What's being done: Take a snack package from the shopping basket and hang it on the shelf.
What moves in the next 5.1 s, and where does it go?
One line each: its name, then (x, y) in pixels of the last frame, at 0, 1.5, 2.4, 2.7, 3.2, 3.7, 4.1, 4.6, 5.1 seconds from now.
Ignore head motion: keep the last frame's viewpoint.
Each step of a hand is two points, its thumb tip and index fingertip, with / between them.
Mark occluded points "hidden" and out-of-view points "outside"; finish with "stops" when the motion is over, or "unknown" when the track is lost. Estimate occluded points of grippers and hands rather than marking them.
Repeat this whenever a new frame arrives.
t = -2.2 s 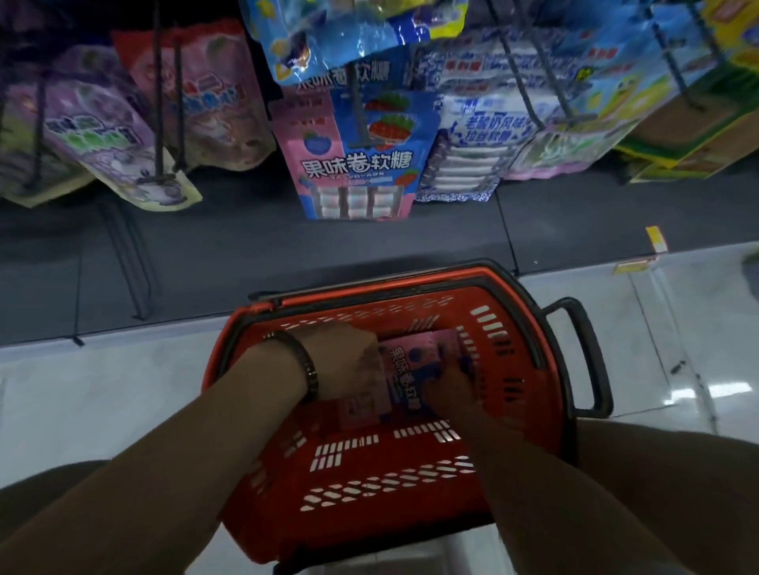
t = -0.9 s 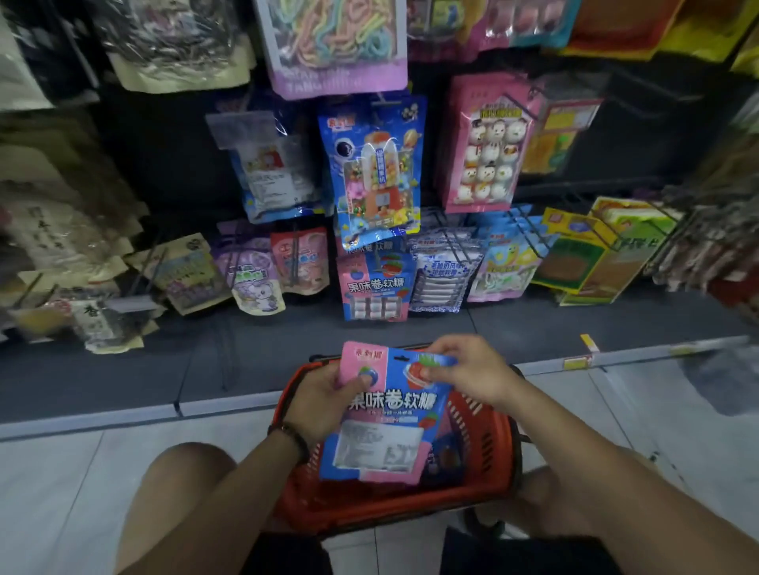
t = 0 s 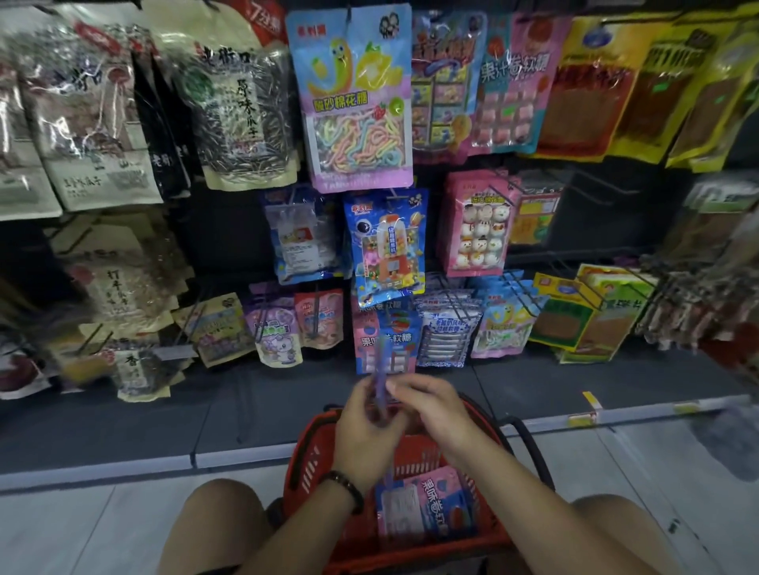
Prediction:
pink and blue fruit roll candy pack: (382, 397) (390, 330) (386, 318) (388, 325) stops
pink and blue fruit roll candy pack: (425, 505) (425, 505) (425, 505) (425, 505) (423, 507) (418, 517) (409, 519) (405, 518) (416, 471)
left hand: (407, 406)/(393, 379) (366, 337)/(374, 341) (366, 327)/(372, 332) (366, 335)/(355, 345) (398, 444)/(394, 445) (396, 439)/(390, 446) (401, 433)/(393, 438) (387, 435)/(375, 441) (395, 437)/(396, 427)
right hand: (387, 386)/(380, 390) (417, 335)/(412, 338) (414, 326)/(415, 328) (421, 349)/(422, 347) (438, 476)/(441, 474) (420, 488)/(446, 478) (421, 482)/(455, 481) (426, 490)/(422, 486) (417, 425)/(420, 429)

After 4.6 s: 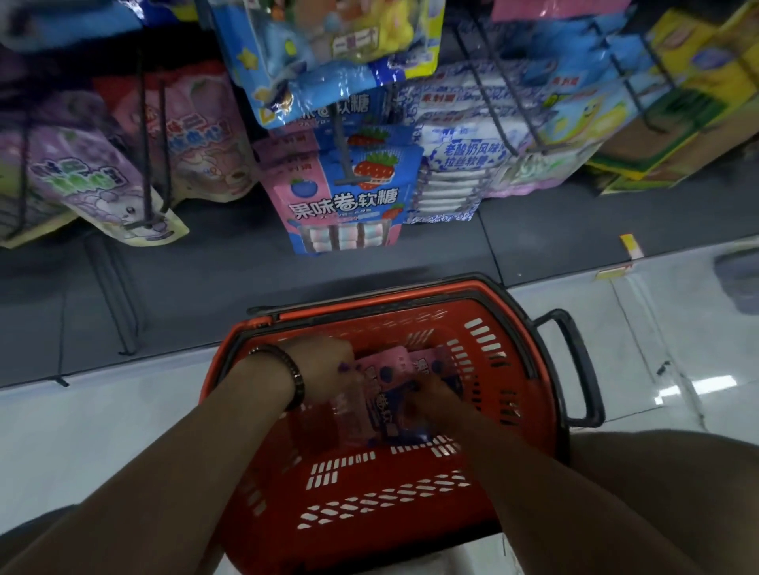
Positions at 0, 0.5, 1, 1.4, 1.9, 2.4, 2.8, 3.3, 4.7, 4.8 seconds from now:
pink and blue fruit roll candy pack: (382, 398) (414, 424) outside outside outside (372, 333) (361, 246) (352, 216) (346, 208) (346, 208)
pink and blue fruit roll candy pack: (436, 365) (436, 365) (436, 365) (436, 365) (436, 365) (436, 365) (436, 365) (436, 365) (410, 396) (408, 393)
left hand: (359, 374)/(339, 376) (376, 417)/(375, 388) (317, 506)/(325, 469) outside/(178, 557) (311, 505)/(324, 473) (289, 320)/(301, 307) (314, 228)/(319, 239) (306, 178)/(317, 196) (386, 392)/(380, 384) (386, 388)/(380, 381)
right hand: (413, 397)/(406, 383) (418, 391)/(424, 399) (485, 470)/(465, 439) (482, 489)/(484, 493) (418, 492)/(454, 468) (472, 258)/(450, 258) (420, 219)/(407, 226) (407, 170)/(399, 192) (437, 398)/(436, 370) (430, 389)/(428, 373)

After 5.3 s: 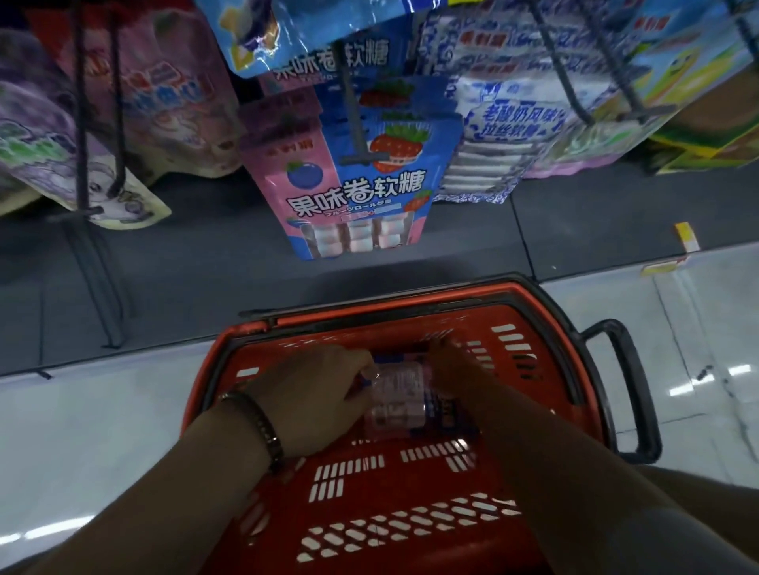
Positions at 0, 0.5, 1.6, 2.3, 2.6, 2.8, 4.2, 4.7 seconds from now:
pink and blue fruit roll candy pack: (412, 397) (403, 409) (409, 505) (366, 502) (396, 419) (379, 300) (360, 196) (357, 177)
left hand: (381, 386)/(375, 375) (366, 394)/(363, 371) outside outside (307, 512)/(314, 492) (295, 334)/(273, 300) (279, 195)/(271, 208) (350, 251)/(324, 168)
right hand: (427, 362)/(428, 359) (421, 390)/(419, 386) outside/(531, 565) outside (646, 412)/(747, 439) (530, 272)/(509, 267) (413, 183)/(454, 180) (381, 258)/(387, 169)

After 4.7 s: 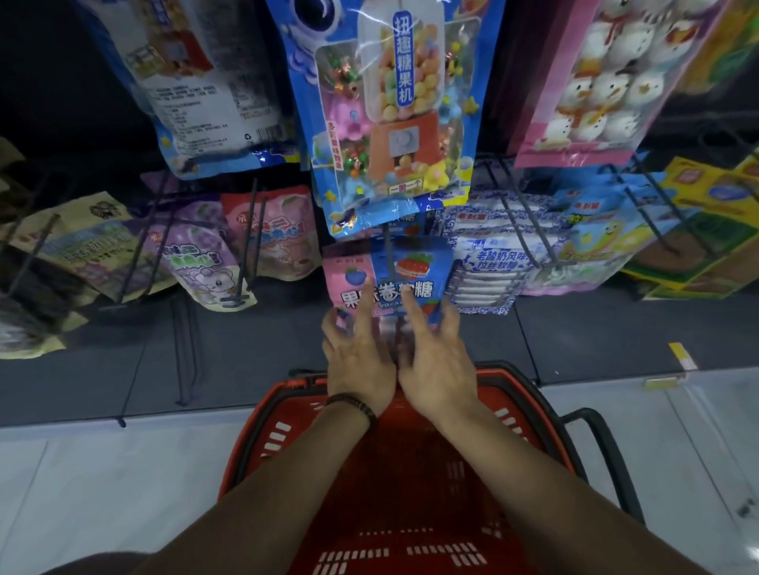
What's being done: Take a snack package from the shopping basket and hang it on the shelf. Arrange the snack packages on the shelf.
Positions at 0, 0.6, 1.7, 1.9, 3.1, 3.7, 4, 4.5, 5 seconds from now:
pink and blue fruit roll candy pack: (389, 288) (384, 246) (390, 260) stops
blue and white yogurt candy pack: (492, 268) (492, 268) (488, 243) (486, 233) (549, 202) stops
blue gumball machine candy pack: (389, 95) (389, 95) (389, 95) (389, 95) (382, 92) (383, 78) (387, 79) (382, 134) (382, 134)
left hand: (380, 336)/(369, 282) (385, 295)/(368, 236) (486, 301)/(484, 225) (488, 282)/(479, 214) (405, 221)/(413, 74) (398, 183)/(384, 52) (382, 204)/(379, 67) unknown
right hand: (401, 343)/(408, 284) (401, 290)/(399, 228) (497, 269)/(508, 231) (496, 248)/(508, 208) (430, 230)/(433, 89) (416, 184)/(414, 51) (433, 186)/(421, 54) unknown

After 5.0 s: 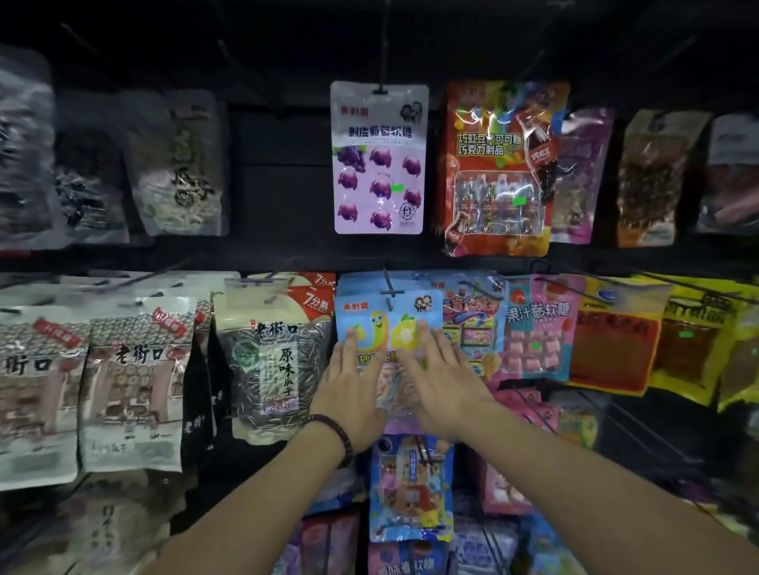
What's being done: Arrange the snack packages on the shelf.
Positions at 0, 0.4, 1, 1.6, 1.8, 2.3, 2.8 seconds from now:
cream bag of black sunflower seeds: (275, 359) (275, 359) (275, 359) (278, 356) (283, 349) (279, 344) (274, 344)
left hand: (384, 406)/(384, 341) (387, 382)/(374, 325) (362, 390)/(368, 349) (291, 407)/(264, 329) (294, 390)/(270, 317) (282, 389)/(268, 327) (143, 405)/(131, 335)
right hand: (419, 401)/(400, 340) (404, 378)/(394, 326) (383, 389)/(378, 335) (299, 398)/(288, 328) (296, 381)/(290, 319) (288, 381)/(284, 326) (153, 401)/(150, 327)

